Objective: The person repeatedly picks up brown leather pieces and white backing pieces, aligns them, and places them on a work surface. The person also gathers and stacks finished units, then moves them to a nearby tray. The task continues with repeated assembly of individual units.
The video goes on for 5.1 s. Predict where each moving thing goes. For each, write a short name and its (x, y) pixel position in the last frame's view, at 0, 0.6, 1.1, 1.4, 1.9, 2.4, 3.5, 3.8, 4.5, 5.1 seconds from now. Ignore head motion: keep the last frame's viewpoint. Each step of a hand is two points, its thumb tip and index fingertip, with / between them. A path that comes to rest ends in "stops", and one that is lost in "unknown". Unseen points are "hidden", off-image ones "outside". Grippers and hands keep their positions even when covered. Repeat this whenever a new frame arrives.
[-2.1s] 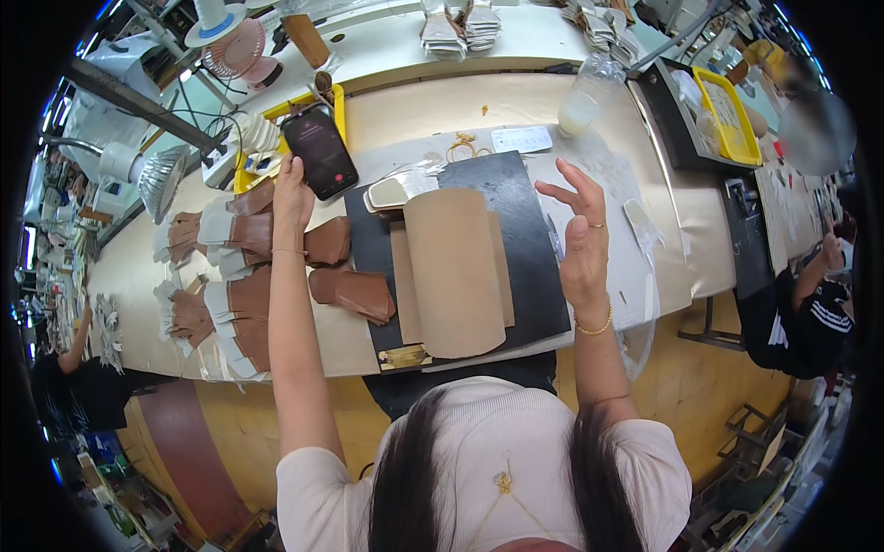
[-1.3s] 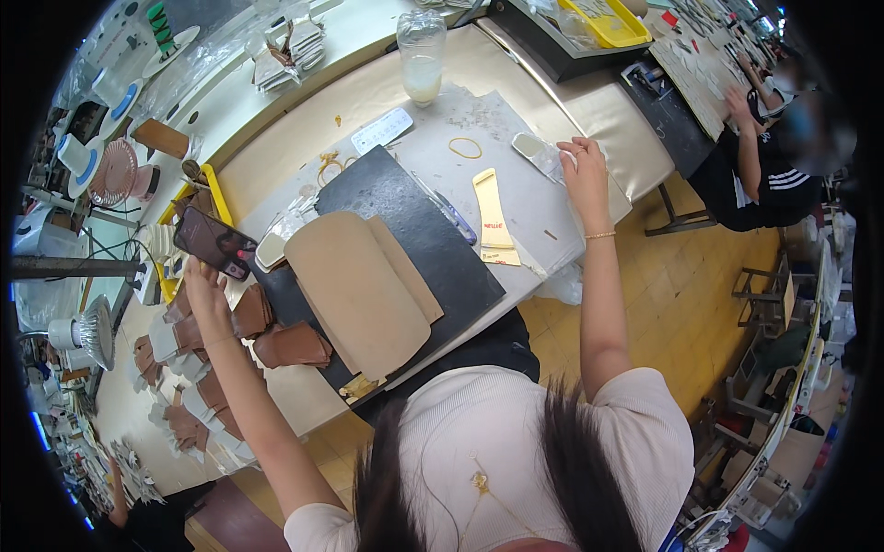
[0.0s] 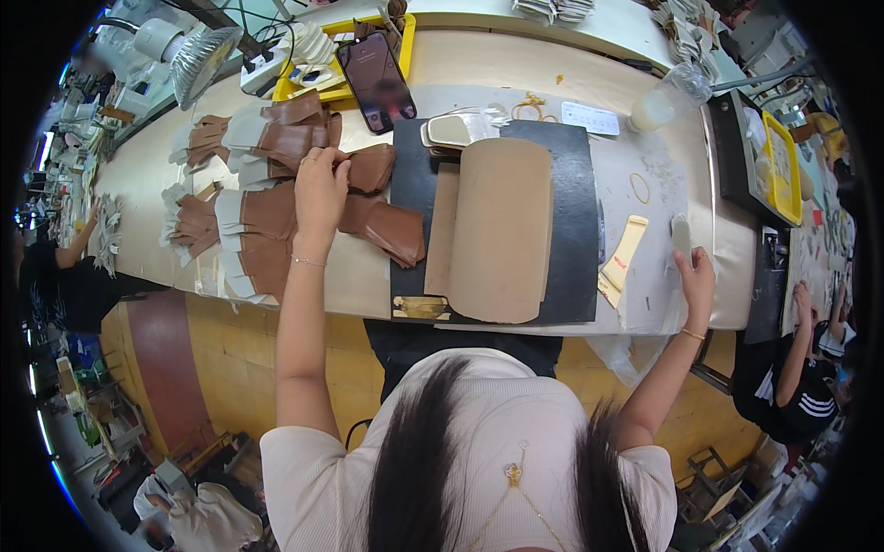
brown leather piece: (370, 168) (387, 183) (507, 258) (498, 263) (500, 244) (500, 244) hidden hidden hidden hidden
white backing piece: (681, 237) (682, 239) (640, 217) (560, 256) (518, 264) (517, 264) (499, 263) (517, 262) (456, 127) (456, 127)
left hand: (346, 164)/(341, 160) (363, 177)/(361, 172) (481, 245)/(474, 253) (458, 227)/(470, 258) (460, 222)/(475, 260) (473, 238)/(477, 261) (478, 254)/(473, 261) (472, 236)/(472, 250) (377, 137)/(354, 134) (377, 227)/(367, 203)
right hand: (679, 253)/(689, 261) (683, 258)/(685, 261) (642, 238)/(650, 224) (589, 244)/(585, 236) (540, 246)/(541, 243) (538, 246)/(538, 243) (503, 326)/(510, 229) (581, 292)/(583, 231) (685, 253)/(696, 243) (683, 253)/(688, 246)

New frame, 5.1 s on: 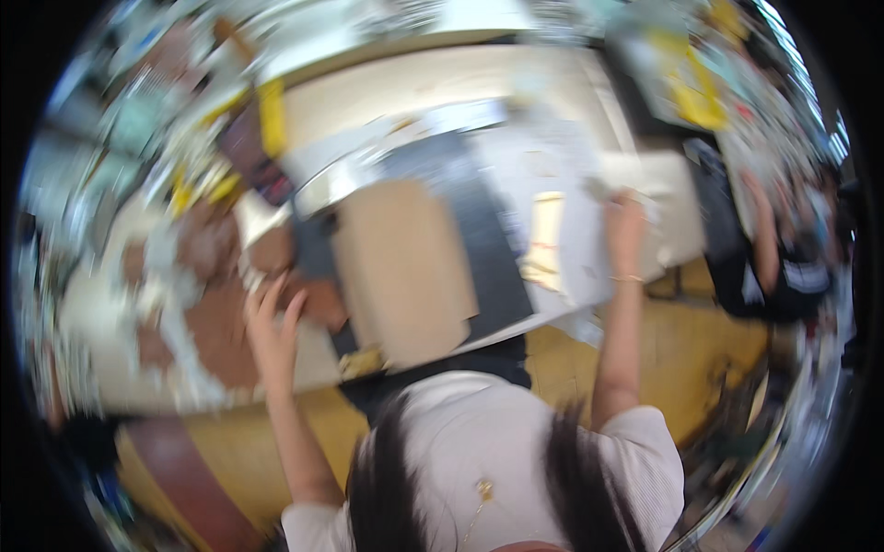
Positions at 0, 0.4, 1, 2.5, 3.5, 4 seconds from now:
brown leather piece: (320, 301) (316, 300) (317, 302) (403, 307) (410, 284) hidden
white backing piece: (602, 192) (596, 188) (578, 214) (457, 279) (431, 304) (429, 284)
left hand: (301, 299)/(285, 280) (292, 289)/(281, 281) (299, 314)/(290, 309) (355, 285)/(379, 311) (383, 307)/(388, 318) (372, 300)/(378, 307)
right hand: (612, 206)/(615, 198) (600, 208)/(605, 203) (583, 218)/(587, 214) (480, 256)/(488, 254) (452, 292)/(465, 293) (407, 395)/(361, 327)

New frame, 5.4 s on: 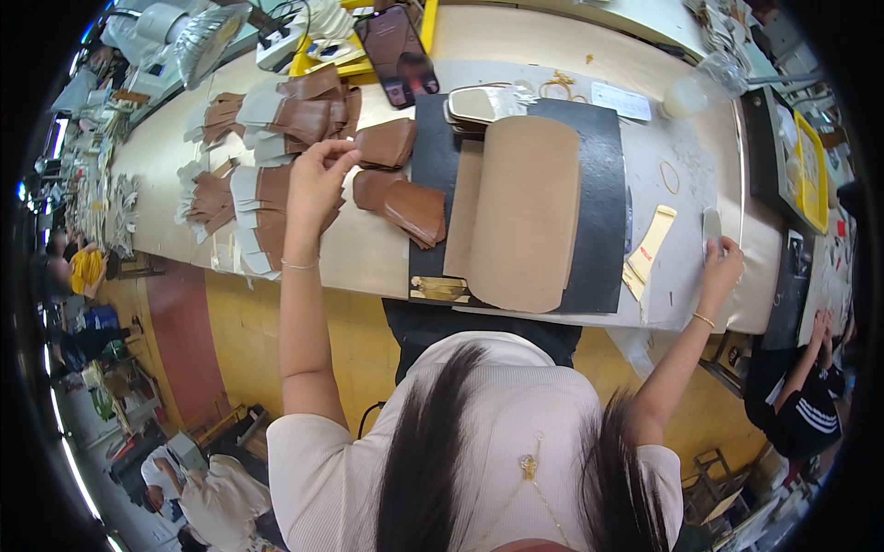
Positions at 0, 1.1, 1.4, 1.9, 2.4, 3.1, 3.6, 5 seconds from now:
brown leather piece: (384, 144) (390, 143) (392, 142) (456, 157) (525, 242) (529, 222) (529, 224) hidden
white backing piece: (711, 228) (738, 238) (725, 228) (706, 209) (583, 259) (541, 250) (540, 248) (494, 103)
left hand: (356, 151)/(352, 144) (360, 147)/(354, 136) (357, 152)/(351, 147) (389, 180)/(383, 168) (495, 211)/(494, 237) (494, 207)/(501, 244) (501, 237)/(497, 244) (449, 91)/(438, 111)
right hand: (713, 242)/(723, 237) (734, 252)/(738, 251) (714, 237)/(718, 233) (705, 227)/(706, 209) (615, 240)/(615, 234) (574, 233)/(575, 230) (567, 232)/(573, 224) (709, 242)/(725, 234)

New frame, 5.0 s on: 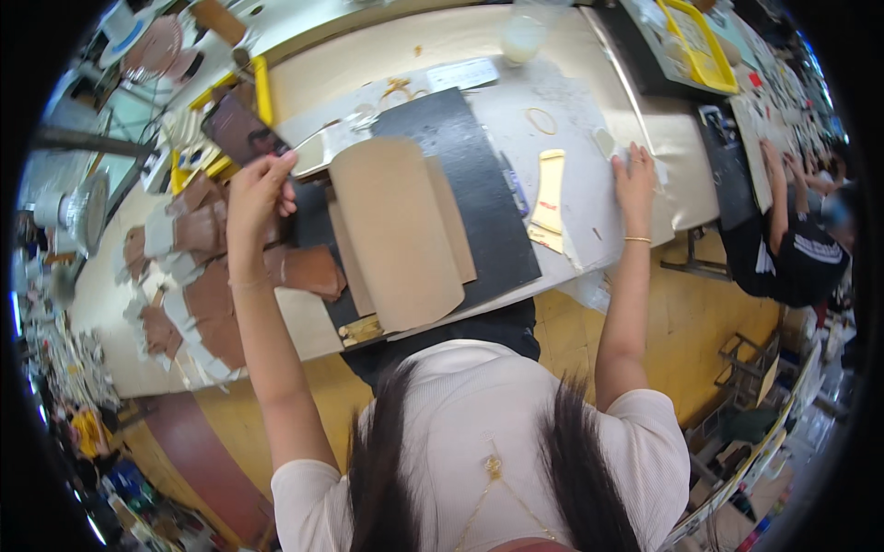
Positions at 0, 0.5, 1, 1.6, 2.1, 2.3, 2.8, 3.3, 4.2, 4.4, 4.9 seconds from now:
brown leather piece: (312, 269) (312, 269) (314, 265) (407, 271) (401, 250) (400, 249) (404, 247) (404, 246) hidden hidden hidden
white backing piece: (608, 145) (603, 146) (540, 151) (440, 234) (371, 288) (368, 286) (380, 280) (391, 273) (362, 242) (309, 130) hidden
left hand: (293, 153)/(294, 174) (295, 263)/(287, 252) (313, 285)/(307, 282) (377, 268)/(375, 268) (355, 255)/(384, 284) (357, 255)/(385, 287) (373, 268)/(388, 286) (386, 280)/(386, 284) (331, 231)/(342, 242) (290, 144)/(292, 156) (341, 146)/(328, 130)
right hand: (618, 160)/(632, 144) (614, 156)/(627, 147) (581, 150)/(594, 136) (547, 187)/(549, 183) (453, 236)/(461, 235) (447, 237)/(456, 235) (446, 240)/(454, 236) (439, 239)/(456, 222) (524, 229)/(502, 180) (563, 202)/(529, 154) (534, 171)/(525, 152)

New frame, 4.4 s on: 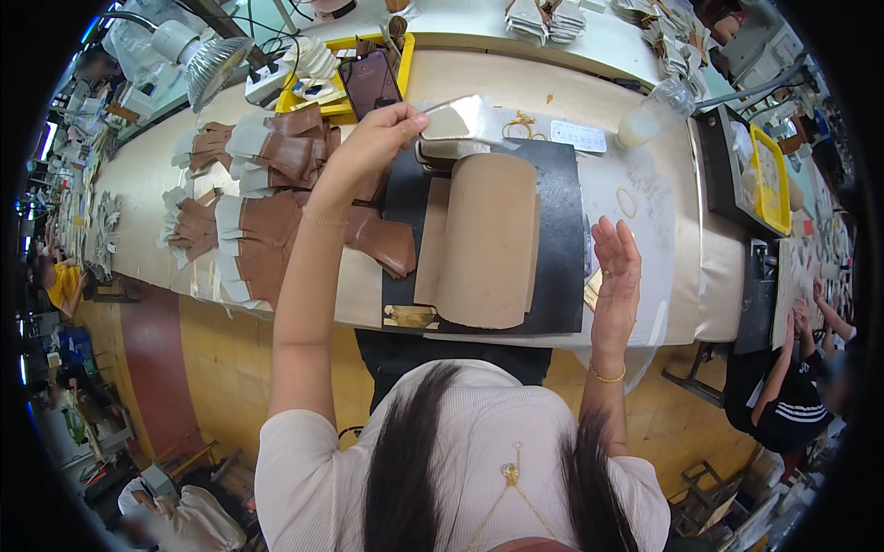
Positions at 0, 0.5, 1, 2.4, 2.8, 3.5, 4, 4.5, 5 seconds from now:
stack of assembled leather and backing pieces: (453, 148) (449, 147) (453, 156) (481, 118) (529, 136) (513, 127) (489, 104) (527, 157) (521, 161)
left hand: (430, 123)/(423, 134) (462, 148)/(448, 129) (460, 171)/(454, 148) (486, 144)/(476, 101) (521, 171)/(526, 118) (513, 148)/(501, 100) (495, 121)/(476, 89) (510, 189)/(525, 135) (509, 191)/(524, 124)
right hand: (634, 272)/(617, 225) (621, 240)/(618, 222) (576, 209)/(571, 193) (552, 219)/(557, 187) (590, 166)/(586, 152) (556, 138)/(544, 125) (524, 167)/(527, 144) (547, 123)/(537, 114) (540, 135)/(530, 129)

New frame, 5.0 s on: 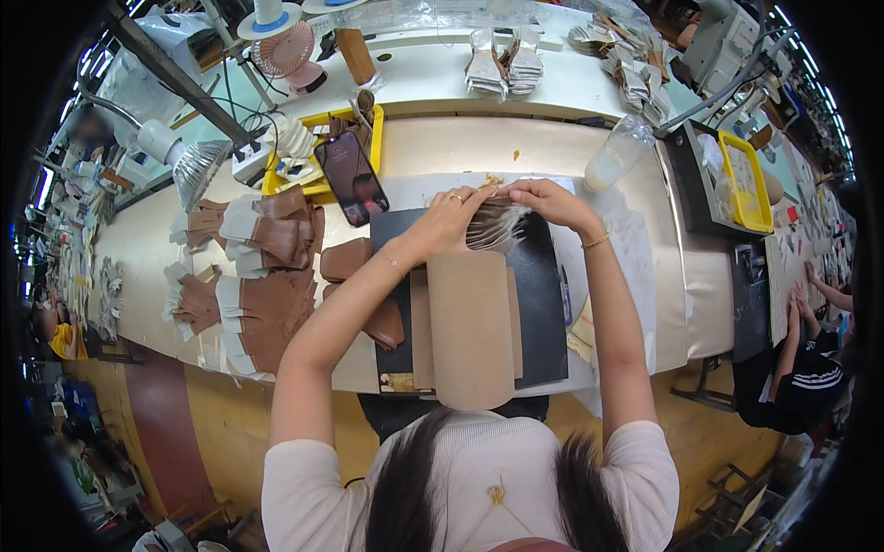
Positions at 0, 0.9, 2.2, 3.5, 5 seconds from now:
stack of assembled leather and backing pieces: (493, 224) (484, 220) (496, 163) (465, 163) (559, 247)
yellow rubber band: (601, 246) (601, 246) (601, 246) (593, 241) (529, 239)
left hand: (486, 254)/(493, 187) (484, 220)/(488, 195) (464, 151)/(460, 134) (464, 177)/(470, 151) (551, 283)/(546, 207)
right hand: (509, 195)/(500, 189) (505, 251)/(491, 225) (518, 200)/(520, 161) (604, 238)/(611, 239) (622, 305)/(661, 210)

